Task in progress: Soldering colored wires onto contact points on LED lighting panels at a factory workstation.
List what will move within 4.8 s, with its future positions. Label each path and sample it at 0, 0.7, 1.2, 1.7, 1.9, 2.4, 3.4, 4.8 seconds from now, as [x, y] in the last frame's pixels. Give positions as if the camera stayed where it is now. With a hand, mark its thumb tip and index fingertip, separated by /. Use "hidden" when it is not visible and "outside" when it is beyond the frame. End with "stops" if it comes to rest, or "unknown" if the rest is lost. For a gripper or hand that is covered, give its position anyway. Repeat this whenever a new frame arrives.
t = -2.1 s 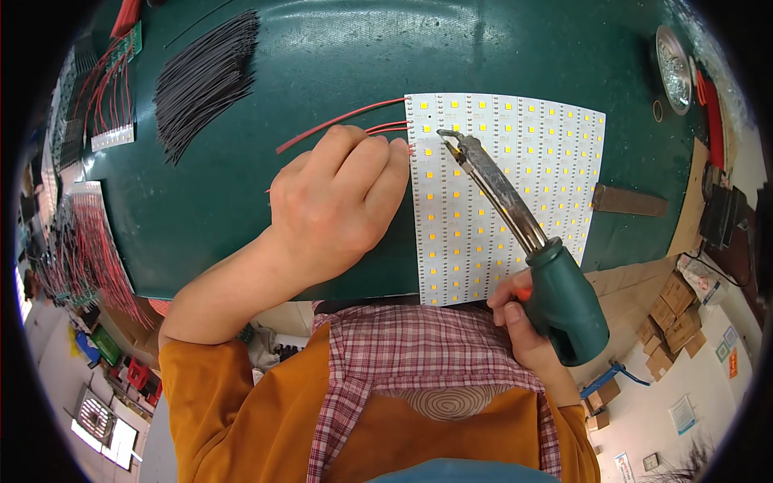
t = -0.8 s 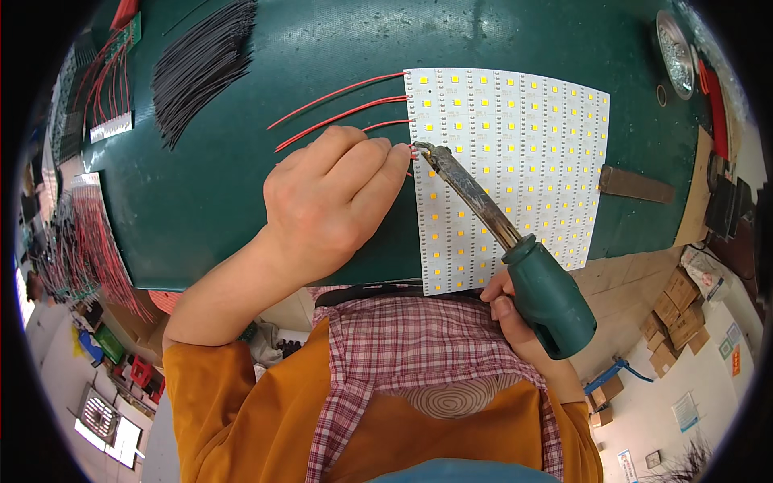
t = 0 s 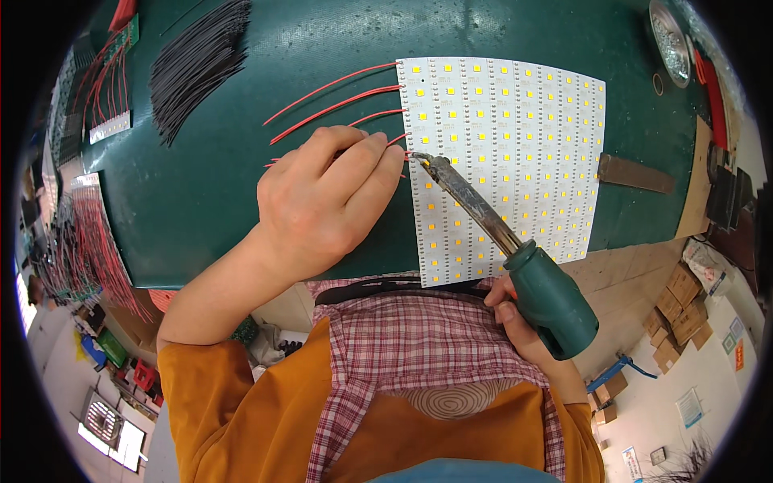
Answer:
green soldering gun: [524, 260] [534, 258] [529, 258] [519, 259] [520, 256] [533, 267] [524, 269] [519, 279]
bunch of red wires: [360, 118] [351, 125] [341, 133] [344, 132] [344, 131] [345, 132] [342, 145] [341, 142]
left hand: [370, 176]/[392, 149] [321, 177]/[344, 151] [372, 205]/[387, 172] [382, 188]/[397, 164] [383, 186]/[397, 164] [375, 202]/[392, 178] [380, 194]/[400, 180] [384, 210]/[401, 196]
right hand: [491, 307]/[497, 280] [493, 309]/[503, 286] [490, 304]/[493, 282] [491, 304]/[496, 279] [488, 305]/[495, 284] [496, 312]/[495, 291] [495, 308]/[492, 285] [495, 315]/[492, 303]

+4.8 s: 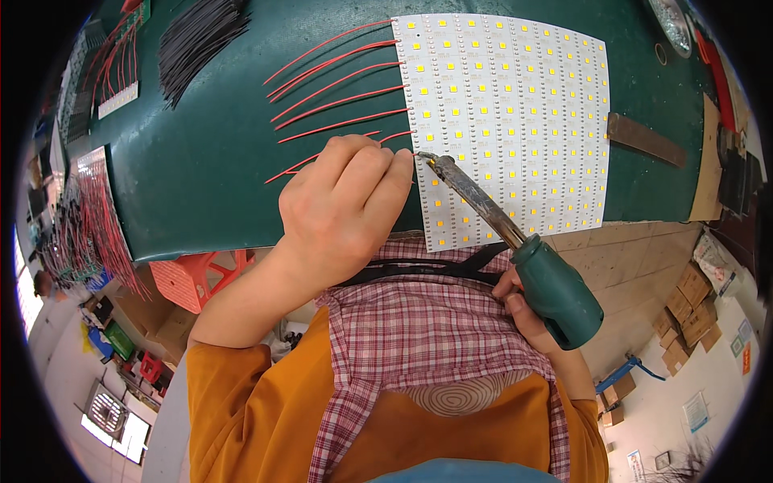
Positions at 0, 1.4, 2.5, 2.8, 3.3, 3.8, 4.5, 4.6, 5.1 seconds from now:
green soldering gun: [530, 254] [529, 264] [536, 272] [534, 275] [528, 272] [572, 251] [632, 129] [634, 136] [628, 137]
white LED panel: [510, 127] [510, 127] [510, 127] [510, 127] [510, 127] [510, 127] [515, 101] [509, 108] [509, 108]
bunch of red wires: [341, 103] [343, 118] [351, 150] [351, 148] [351, 149] [344, 117] stops
single red wire: [312, 158] [312, 158] [312, 158] [312, 158] [312, 158] [312, 158] [312, 158] [316, 161] [338, 178]
left hand: [385, 173]/[402, 155] [399, 184]/[400, 183] [396, 211]/[402, 203] [401, 201]/[400, 200] [401, 201]/[398, 199] [405, 199]/[406, 191] [418, 175]/[433, 125] [347, 126]/[343, 107] [348, 122]/[356, 113]
right hand: [504, 293]/[502, 280] [503, 301]/[504, 287] [509, 314]/[510, 279] [506, 314]/[506, 288] [502, 308]/[504, 296] [528, 297]/[535, 260] [597, 190]/[595, 144] [596, 194]/[596, 149] [587, 206]/[589, 156]

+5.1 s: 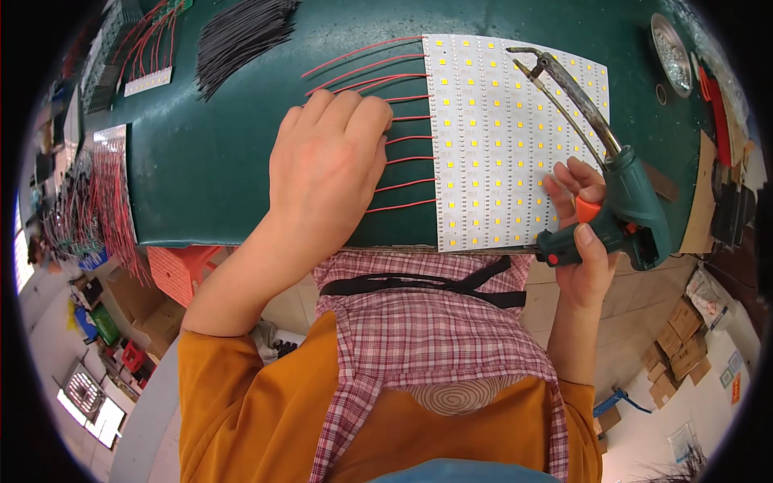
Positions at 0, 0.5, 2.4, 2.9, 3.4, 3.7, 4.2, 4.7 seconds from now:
green soldering gun: [621, 169] [556, 274] [579, 249] [577, 248] [558, 258] [541, 279] [531, 303] [528, 295]
single red wire: [356, 180] [376, 207] [392, 229] stops
single red wire: hidden hidden hidden hidden hidden [413, 214] [407, 239] [406, 227]
left hand: [370, 137]/[380, 130] [398, 228]/[410, 218] unknown
right hand: [580, 231]/[584, 186] [521, 317]/[521, 282] [534, 290]/[544, 255] [530, 291]/[540, 255] [517, 300]/[524, 265] [505, 313]/[504, 295] [500, 331]/[512, 311] [504, 321]/[508, 306]

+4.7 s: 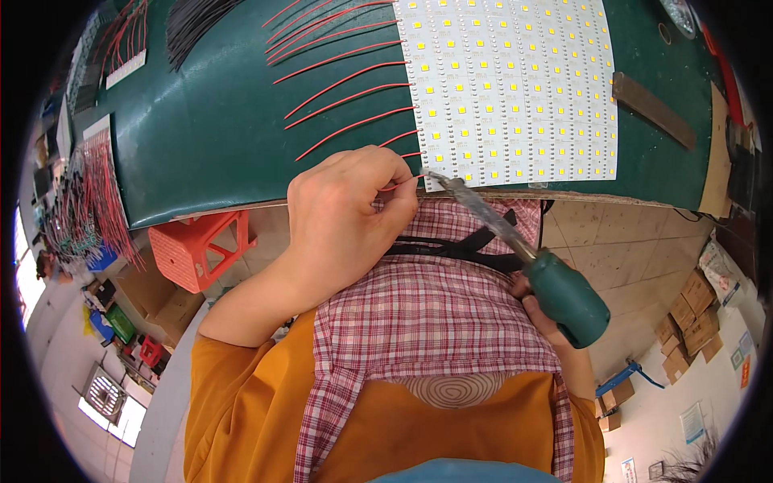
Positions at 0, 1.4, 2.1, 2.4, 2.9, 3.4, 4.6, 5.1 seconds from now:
green soldering gun: [542, 266] [607, 91] [606, 104] [598, 103] [613, 115] [573, 79] [571, 176] [566, 181]
single red wire: [389, 188] [363, 209] stops
small bunch of black wires: hidden outside outside outside outside outside [325, 28] [366, 7]
left hand: [402, 181]/[397, 182] outside outside outside outside [343, 18]/outside [365, 46]/[384, 5] [368, 52]/[379, 14]
right hand: [516, 296]/[520, 278] [579, 170]/[566, 117] [578, 186]/[560, 132] [571, 188]/[553, 133] [583, 201]/[567, 145] [536, 171]/[528, 110] [510, 247]/[507, 208] [517, 242]/[520, 200]

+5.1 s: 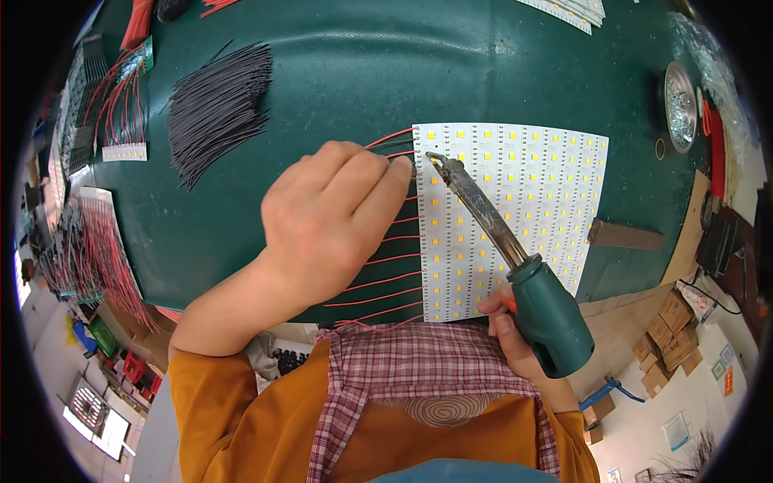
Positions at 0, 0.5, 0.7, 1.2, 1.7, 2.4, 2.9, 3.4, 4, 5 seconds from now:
green soldering gun: [529, 274] [518, 276] [515, 276] [532, 270] [517, 279] [526, 274] [514, 285] [508, 284] [516, 296] [518, 295]
small bunch of black wires: [384, 145] [380, 145] [381, 145] [390, 151] [381, 154] [381, 147] [379, 165] [380, 165] [372, 168] [370, 165]
left hand: [384, 189]/[397, 160] [381, 188]/[396, 160] [385, 190]/[401, 162] [376, 173]/[394, 153] [382, 193]/[403, 172] [389, 188]/[402, 172] [387, 204]/[407, 190] [385, 204]/[407, 189] [388, 220]/[410, 206] [388, 218]/[405, 205]
right hand: [487, 319]/[491, 289] [489, 323]/[486, 295] [478, 324]/[474, 302] [489, 319]/[494, 292] [492, 314]/[494, 293] [488, 317]/[486, 301] [478, 323]/[491, 293] [477, 328]/[475, 307] [499, 324]/[489, 308] [504, 327]/[489, 308]

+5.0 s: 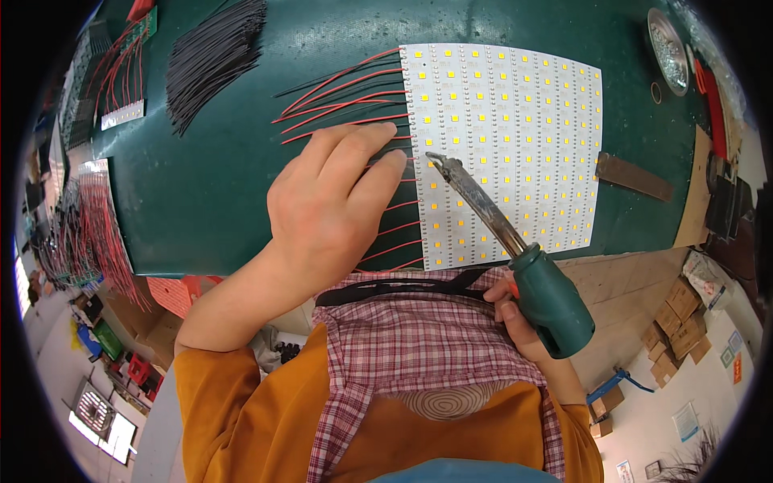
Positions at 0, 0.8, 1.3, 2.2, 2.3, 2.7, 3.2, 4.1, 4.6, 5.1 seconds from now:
green soldering gun: [528, 263] [527, 256] [520, 269] [524, 273] [524, 274] [519, 277] [531, 277] [520, 282] [525, 278] [527, 288]
small bunch of black wires: [356, 114] [368, 126] [363, 139] [358, 139] [358, 140] [356, 139] [358, 138] [363, 168] stops
left hand: [379, 171]/[396, 153] [385, 170]/[401, 146] [383, 188]/[404, 170] [384, 197]/[403, 183] [386, 199]/[404, 185] [386, 202]/[405, 188] [386, 199]/[405, 185] [387, 213]/[406, 200] unknown
right hand: [515, 299]/[497, 279] [496, 298]/[494, 282] [505, 295]/[490, 290] [504, 306]/[499, 277] [501, 306]/[498, 278] [489, 310]/[492, 287] [495, 310]/[494, 293] [500, 315]/[498, 293] [495, 309]/[495, 291] [499, 319]/[500, 296]

